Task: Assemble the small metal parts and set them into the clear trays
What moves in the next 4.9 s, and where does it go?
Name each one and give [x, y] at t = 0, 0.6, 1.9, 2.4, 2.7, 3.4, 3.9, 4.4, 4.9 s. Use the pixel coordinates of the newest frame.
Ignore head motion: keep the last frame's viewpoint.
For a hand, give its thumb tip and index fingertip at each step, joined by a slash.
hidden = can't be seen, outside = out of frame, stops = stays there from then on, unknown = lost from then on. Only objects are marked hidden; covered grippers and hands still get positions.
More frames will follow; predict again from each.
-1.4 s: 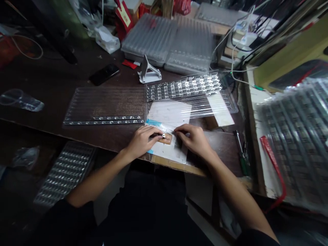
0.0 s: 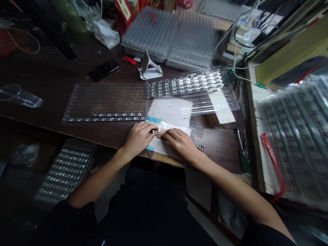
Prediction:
small silver metal part: [159, 131] [172, 133] [139, 107] [141, 112] [143, 115] hidden hidden hidden hidden
small silver metal part: hidden hidden hidden hidden hidden hidden hidden [168, 124] [165, 135]
left hand: [157, 132]/[158, 130] [170, 135]/[171, 134] [138, 109]/[136, 107] [140, 112]/[142, 110] [142, 112]/[143, 113] [161, 103]/[163, 102] [216, 90]/[216, 89] [166, 124]/[169, 123] [163, 135]/[164, 134]
right hand: [165, 139]/[162, 137] [193, 145]/[191, 146] [168, 135]/[163, 136] [169, 139]/[163, 136] [168, 140]/[162, 137] [201, 150]/[201, 145] [203, 143]/[198, 145] [189, 130]/[181, 130] [177, 132]/[171, 132]

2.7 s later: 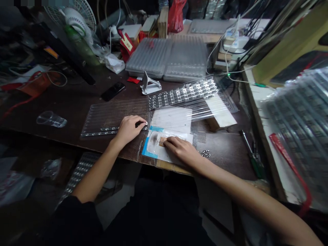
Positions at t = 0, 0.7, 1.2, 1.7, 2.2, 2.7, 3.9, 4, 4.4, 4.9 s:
small silver metal part: hidden hidden hidden [168, 131] [167, 143] [167, 142] [173, 141] [173, 141] [174, 141] [148, 122]
left hand: [145, 122]/[146, 123] [160, 113]/[162, 112] [211, 96]/[211, 95] [165, 132]/[168, 130] [165, 143]/[166, 142] [164, 143]/[166, 142] [173, 142]/[174, 141] [173, 142]/[173, 141] [173, 142]/[173, 142] [148, 122]/[148, 121]
right hand: [170, 147]/[165, 145] [204, 156]/[203, 150] [204, 148]/[200, 150] [189, 136]/[182, 137] [178, 139]/[172, 140] [173, 140]/[168, 140] [191, 146]/[191, 144] [197, 154]/[196, 149] [201, 156]/[200, 153] [199, 151]/[196, 152]

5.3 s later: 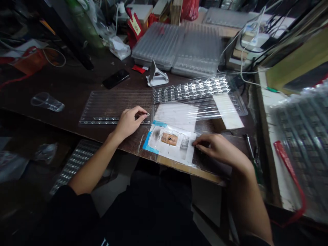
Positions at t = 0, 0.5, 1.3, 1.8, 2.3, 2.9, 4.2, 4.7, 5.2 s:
small silver metal part: hidden hidden hidden [158, 118] [164, 137] [170, 139] [176, 139] [166, 125] [149, 114]
left hand: [147, 115]/[147, 114] [143, 116]/[143, 118] [157, 102]/[156, 101] [155, 118]/[155, 119] [162, 137]/[164, 136] [168, 140]/[171, 138] [175, 139]/[175, 139] [162, 126]/[164, 124] [147, 114]/[147, 114]
right hand: [198, 146]/[193, 146] [178, 137]/[176, 138] [171, 144]/[166, 142] [215, 153]/[212, 149] [201, 147]/[200, 147] [178, 135]/[174, 135] [203, 151]/[197, 152] [179, 135]/[172, 136] [169, 145]/[163, 144]

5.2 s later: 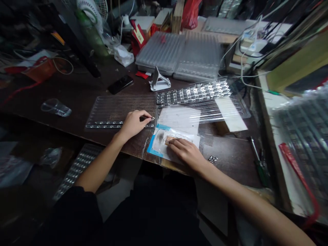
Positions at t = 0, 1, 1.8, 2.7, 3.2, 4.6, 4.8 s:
small silver metal part: hidden hidden [171, 138] [173, 141] [169, 135] [151, 114] [146, 112]
left hand: [151, 118]/[151, 118] [166, 106]/[167, 105] [169, 138]/[172, 138] [170, 143]/[173, 142] [167, 136]/[168, 135] [147, 115]/[147, 113] [145, 114]/[147, 110]
right hand: [173, 149]/[167, 148] [211, 154]/[206, 156] [186, 131]/[183, 133] [179, 140]/[174, 140] [173, 146]/[170, 144] [176, 140]/[171, 140] [173, 147]/[165, 144]

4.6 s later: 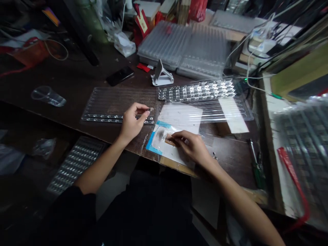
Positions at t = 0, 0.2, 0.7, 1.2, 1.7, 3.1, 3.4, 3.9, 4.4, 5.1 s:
small silver metal part: [152, 109] [147, 108] [150, 113] hidden hidden [148, 115] stops
small silver metal part: hidden hidden hidden hidden [166, 111] [174, 140] [167, 134] [166, 134] [166, 132] [180, 139]
left hand: [148, 111]/[148, 108] [146, 109]/[148, 106] [149, 112]/[150, 114] [167, 103]/[168, 102] [164, 111]/[167, 109] [174, 142]/[173, 140] [166, 134]/[166, 133] [165, 134]/[166, 132] [165, 133]/[166, 131] [179, 139]/[179, 138]
right hand: [176, 138]/[171, 137] [173, 145]/[165, 141] [191, 139]/[184, 137] [209, 157]/[206, 160] [210, 156]/[205, 158] [180, 137]/[176, 138] [177, 140]/[172, 140] [174, 142]/[173, 142] [176, 142]/[173, 142] [201, 147]/[200, 144]

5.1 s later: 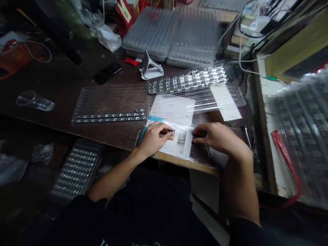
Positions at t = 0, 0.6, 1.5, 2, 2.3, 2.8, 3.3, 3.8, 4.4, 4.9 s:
small silver metal part: [173, 132] [173, 132] [140, 112] [145, 114] [143, 111] hidden hidden hidden hidden hidden
small silver metal part: hidden hidden hidden hidden hidden hidden [164, 118] [167, 132] [166, 133] [159, 127]
left hand: [171, 131]/[171, 130] [171, 133]/[171, 133] [136, 111]/[137, 111] [143, 111]/[143, 112] [141, 112]/[141, 113] [168, 93]/[167, 92] [161, 119]/[166, 116] [165, 133]/[167, 133] [163, 130]/[164, 131] [158, 127]/[159, 126]
right hand: [195, 137]/[193, 135] [204, 140]/[201, 141] [170, 133]/[164, 133] [169, 138]/[165, 135] [169, 138]/[165, 136] [213, 143]/[208, 140] [211, 148]/[207, 150] [210, 139]/[206, 137] [173, 130]/[167, 130] [167, 138]/[160, 137]

